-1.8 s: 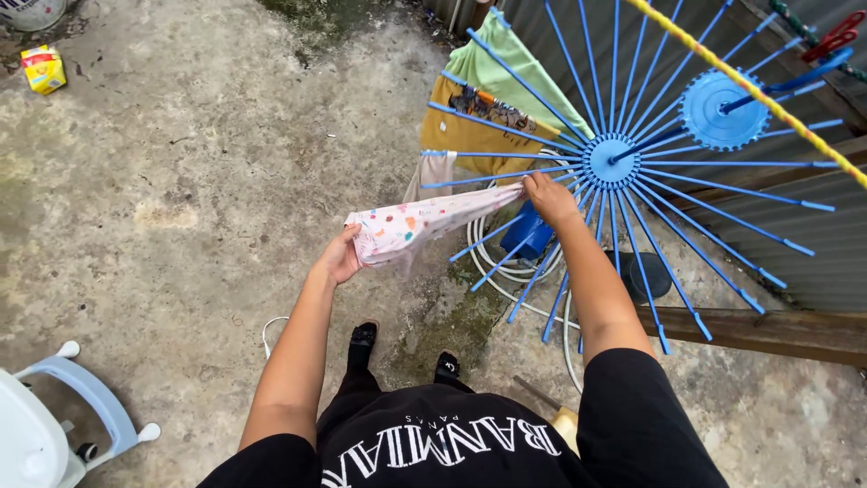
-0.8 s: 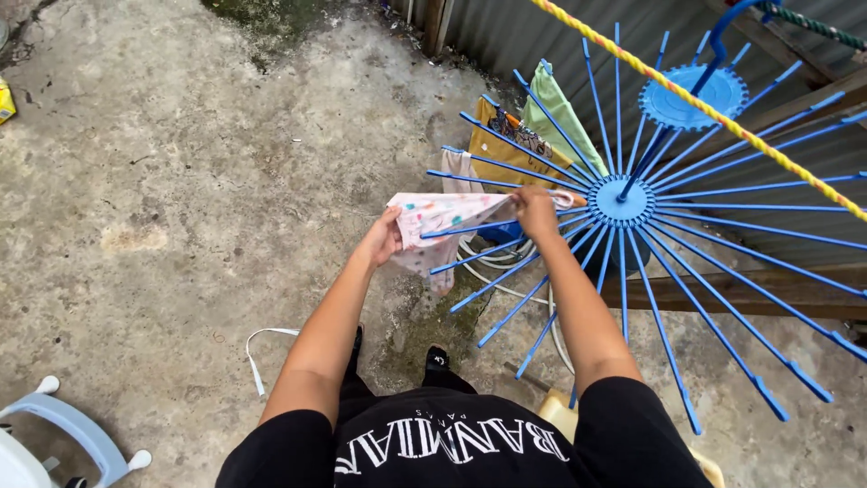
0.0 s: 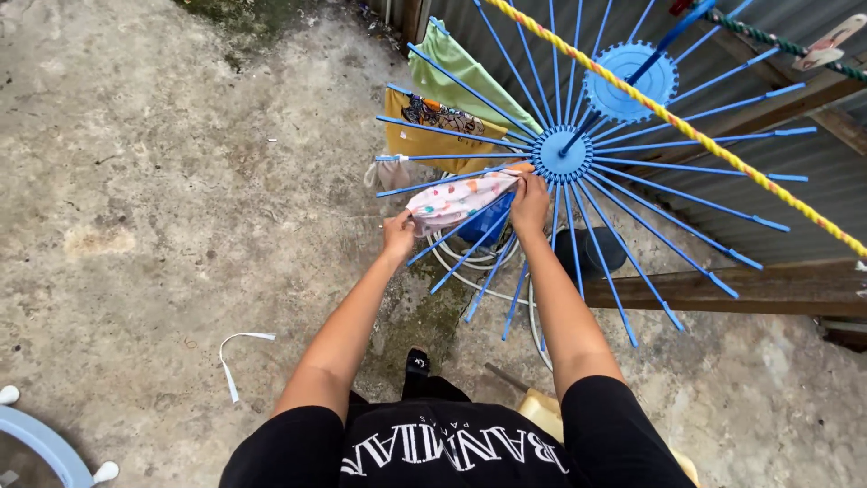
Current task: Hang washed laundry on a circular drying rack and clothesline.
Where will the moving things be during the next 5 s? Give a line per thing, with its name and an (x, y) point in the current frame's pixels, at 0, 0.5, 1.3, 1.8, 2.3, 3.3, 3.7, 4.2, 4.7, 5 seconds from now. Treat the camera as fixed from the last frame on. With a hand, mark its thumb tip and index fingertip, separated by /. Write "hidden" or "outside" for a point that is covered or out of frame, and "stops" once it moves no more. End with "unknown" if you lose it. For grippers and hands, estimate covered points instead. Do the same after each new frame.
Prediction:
pink patterned garment: (461, 199) (469, 197) (413, 192) (371, 182) (492, 278) stops
blue circular drying rack: (562, 153) (562, 153) (562, 153) (457, 167) (533, 193) (529, 132) stops
purple patterned cloth: hidden hidden hidden outside outside outside outside outside outside (815, 481)
left hand: (415, 222)/(417, 209) (378, 217)/(382, 210) (341, 173)/(333, 156) (312, 161)/(314, 154) (351, 132)/(358, 107) outside outside outside outside outside
right hand: (520, 181)/(519, 174) (425, 217)/(409, 202) (337, 181)/(339, 174) (452, 192)/(449, 177) (536, 261)/(559, 249) outside outside outside outside outside

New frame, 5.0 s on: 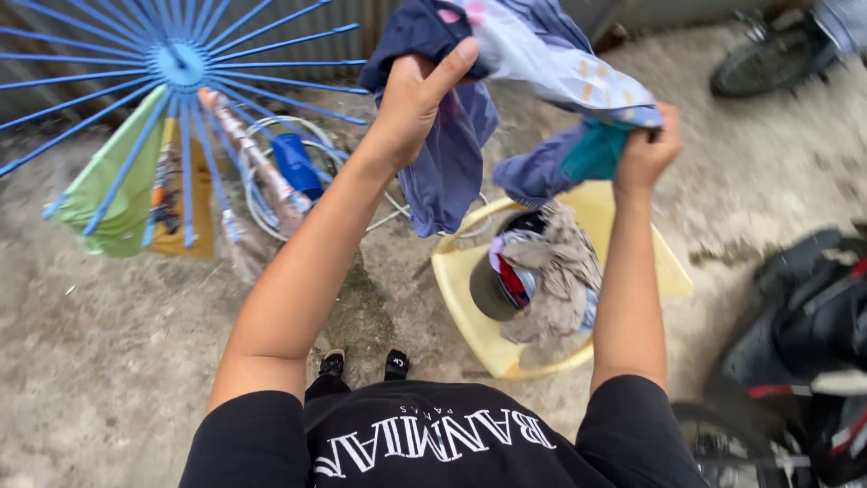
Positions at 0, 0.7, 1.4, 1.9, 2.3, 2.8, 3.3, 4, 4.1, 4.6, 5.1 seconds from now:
purple patterned cloth: (508, 81) outside outside outside outside outside outside outside outside outside outside
left hand: (462, 46)/(463, 46) outside outside outside outside outside outside outside outside outside outside
right hand: (643, 114)/(639, 110) outside outside outside outside outside outside outside outside outside outside

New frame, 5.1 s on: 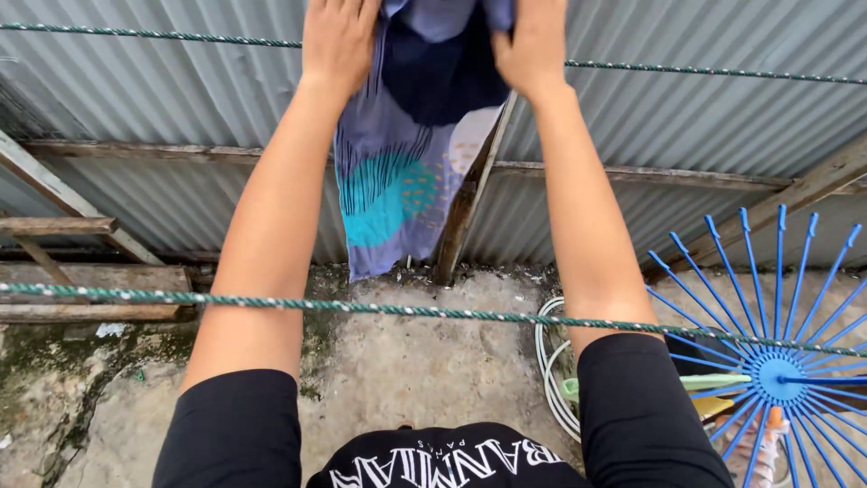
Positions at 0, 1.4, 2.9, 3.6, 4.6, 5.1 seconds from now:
purple patterned cloth: (413, 122) (423, 163) (401, 177) (401, 177) hidden hidden
right hand: (498, 28)/outside (507, 34)/(524, 10) (499, 256)/(502, 231) outside outside outside

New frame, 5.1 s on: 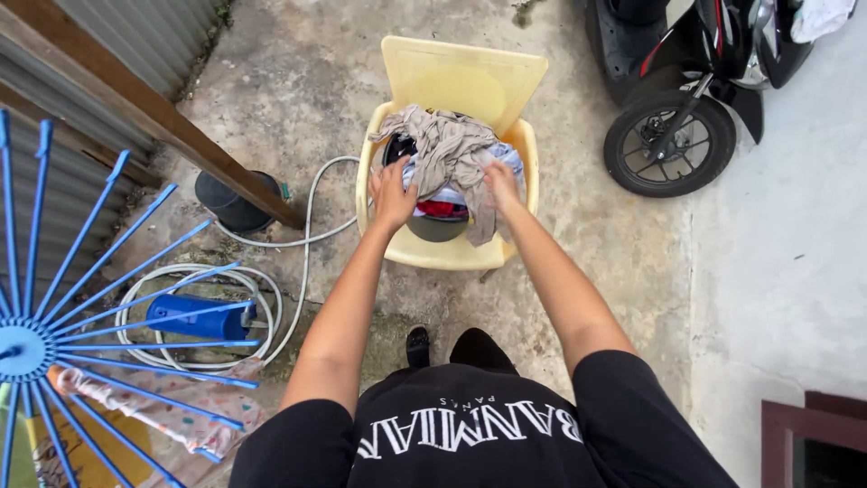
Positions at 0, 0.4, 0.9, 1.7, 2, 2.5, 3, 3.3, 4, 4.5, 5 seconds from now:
beige button-up shirt: (451, 156) (451, 140) (519, 83) (280, 262) (229, 424) outside (329, 374) outside outside outside outside
left hand: (414, 186)/(407, 155) (394, 180)/(380, 155) (410, 148)/(397, 132) (194, 416)/(158, 459) outside outside outside outside outside outside outside
right hand: (485, 165)/(490, 160) (444, 152)/(467, 138) (535, 89)/(510, 79) (333, 79)/(331, 69) (136, 216)/(89, 263) outside outside (172, 196)/(188, 191) outside outside outside

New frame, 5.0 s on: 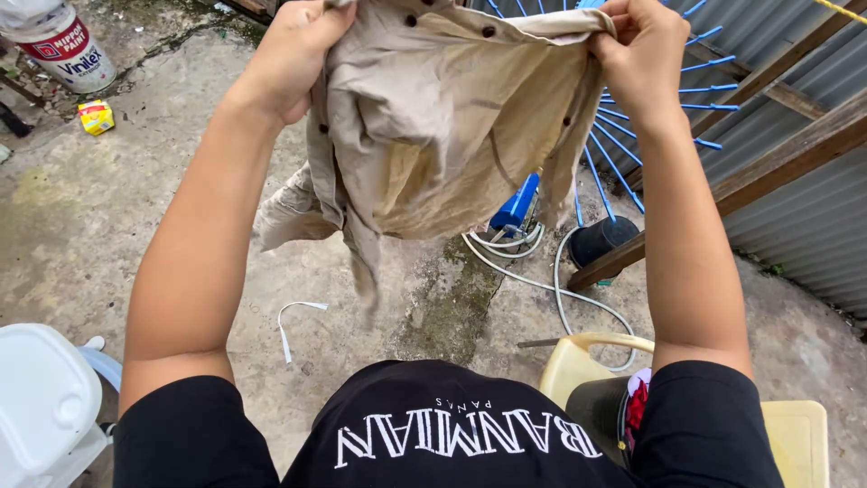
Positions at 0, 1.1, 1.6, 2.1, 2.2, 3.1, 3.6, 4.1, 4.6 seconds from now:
beige button-up shirt: (440, 122) (432, 128) (463, 130) (484, 138) (444, 151) (385, 179) (450, 119) (612, 157) (742, 216)
left hand: (354, 15)/(375, 12) (361, 33)/(374, 15) (403, 124)/(397, 62) (368, 90)/(369, 96) (379, 74)/(381, 79) (377, 65)/(389, 84) (340, 26)/(335, 31) (590, 42)/(608, 3) (836, 149)/(852, 129)
right hand: (593, 36)/(588, 22) (581, 67)/(565, 46) unknown

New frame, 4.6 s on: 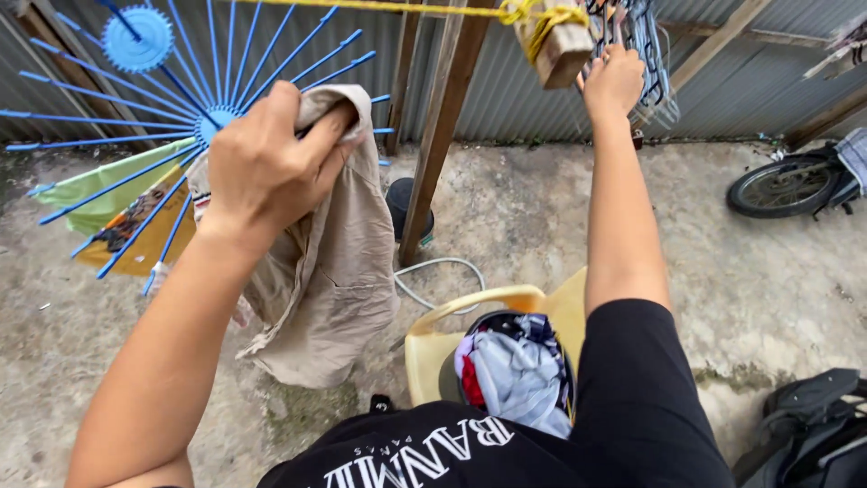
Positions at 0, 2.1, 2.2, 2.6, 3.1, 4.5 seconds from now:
beige button-up shirt: (318, 258) hidden hidden outside outside outside
right hand: (597, 60)/(610, 49) outside outside outside outside outside

